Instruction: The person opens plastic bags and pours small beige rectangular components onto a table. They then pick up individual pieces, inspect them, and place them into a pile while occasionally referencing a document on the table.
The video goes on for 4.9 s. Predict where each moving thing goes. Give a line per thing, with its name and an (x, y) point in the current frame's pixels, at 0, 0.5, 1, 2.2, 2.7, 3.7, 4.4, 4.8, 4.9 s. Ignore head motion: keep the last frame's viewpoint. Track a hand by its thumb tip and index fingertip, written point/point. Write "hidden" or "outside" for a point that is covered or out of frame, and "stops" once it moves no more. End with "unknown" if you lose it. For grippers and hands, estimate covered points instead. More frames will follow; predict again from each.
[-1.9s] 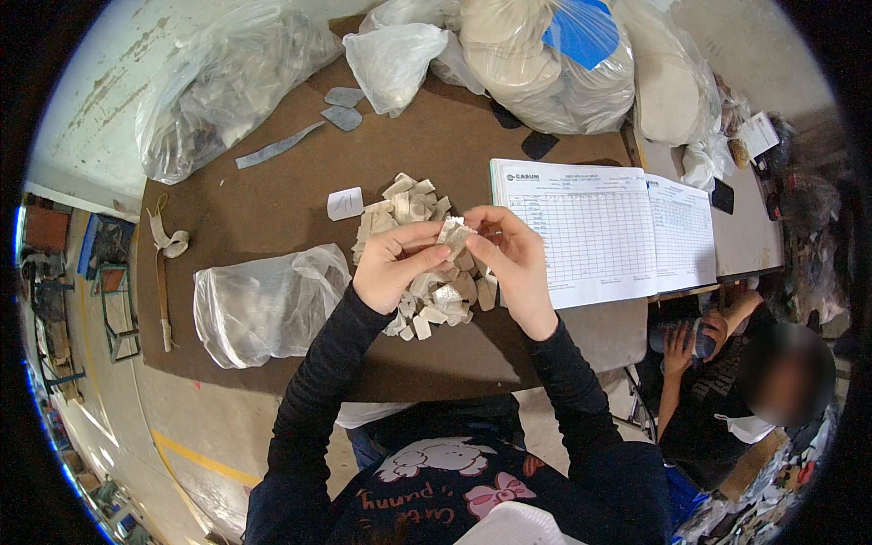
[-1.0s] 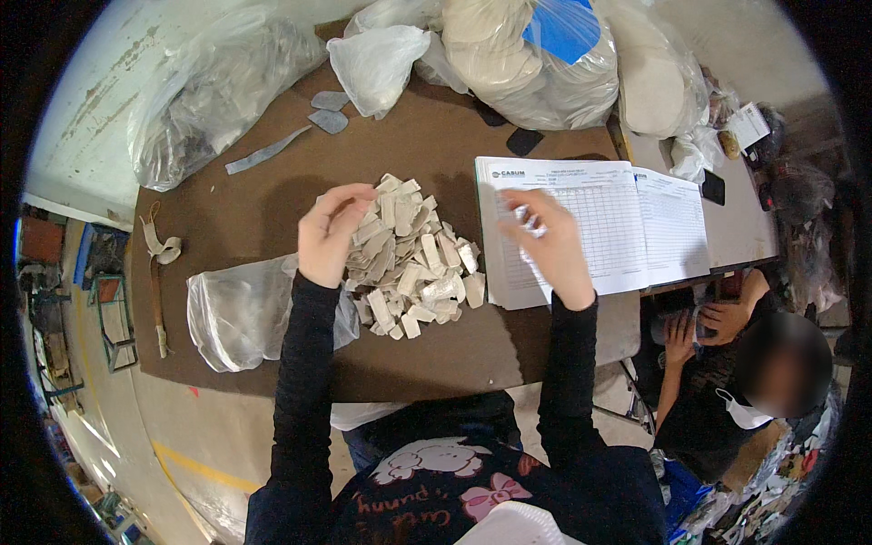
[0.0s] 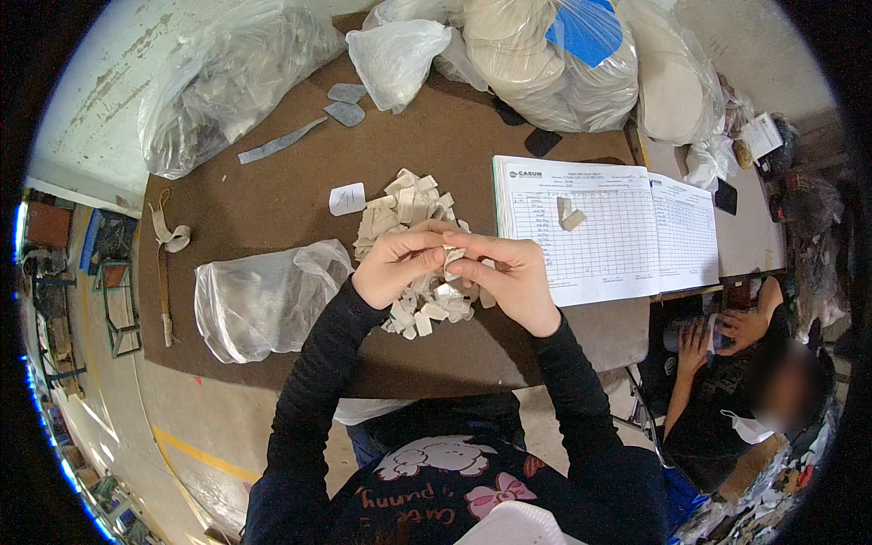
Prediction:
pair of small cream rectangular pieces: (454, 255) (446, 236) (449, 245) (419, 218) (298, 199) (291, 210) stops
left hand: (441, 257)/(459, 248) (426, 228)/(429, 221) (438, 244)/(443, 222) (402, 222)/(420, 206) (299, 200)/(296, 186) (436, 241)/(454, 222) (440, 243)/(449, 222) (426, 231)/(442, 217) (429, 233)/(442, 216)
right hand: (454, 269)/(444, 237) (472, 237)/(471, 225) (461, 243)/(460, 233) (470, 240)/(468, 220) (476, 262)/(457, 238) (483, 252)/(479, 230) (471, 242)/(480, 226) (471, 237)/(475, 230) (467, 238)/(471, 231)

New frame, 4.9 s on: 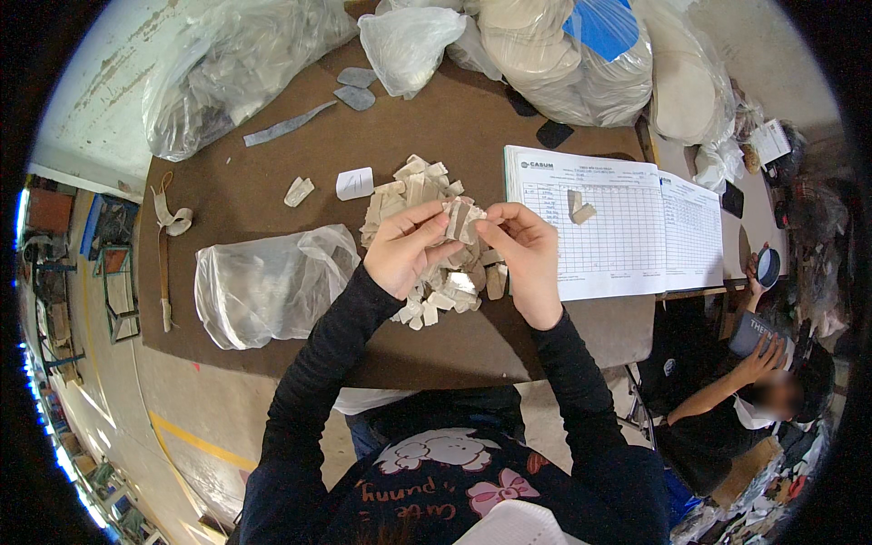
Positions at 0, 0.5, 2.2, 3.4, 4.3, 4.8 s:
small stack of beige rectangular pieces: (458, 218) (454, 216) (446, 210) (434, 231) (432, 220) (435, 201)
small beige rectangular piece: (473, 223) (496, 227) (599, 220) stops
small beige rectangular piece: hidden hidden hidden (458, 236) (478, 217) (593, 199)
left hand: (438, 220)/(452, 204) (440, 220)/(451, 204) (437, 226)/(441, 220) (442, 239)/(452, 212) (448, 232)/(453, 203) (416, 201)/(454, 190)
right hand: (478, 226)/(482, 220) (488, 229)/(492, 211) (493, 228)/(492, 213) (468, 250)/(464, 241) (481, 232)/(483, 207) (615, 208)/(630, 193)

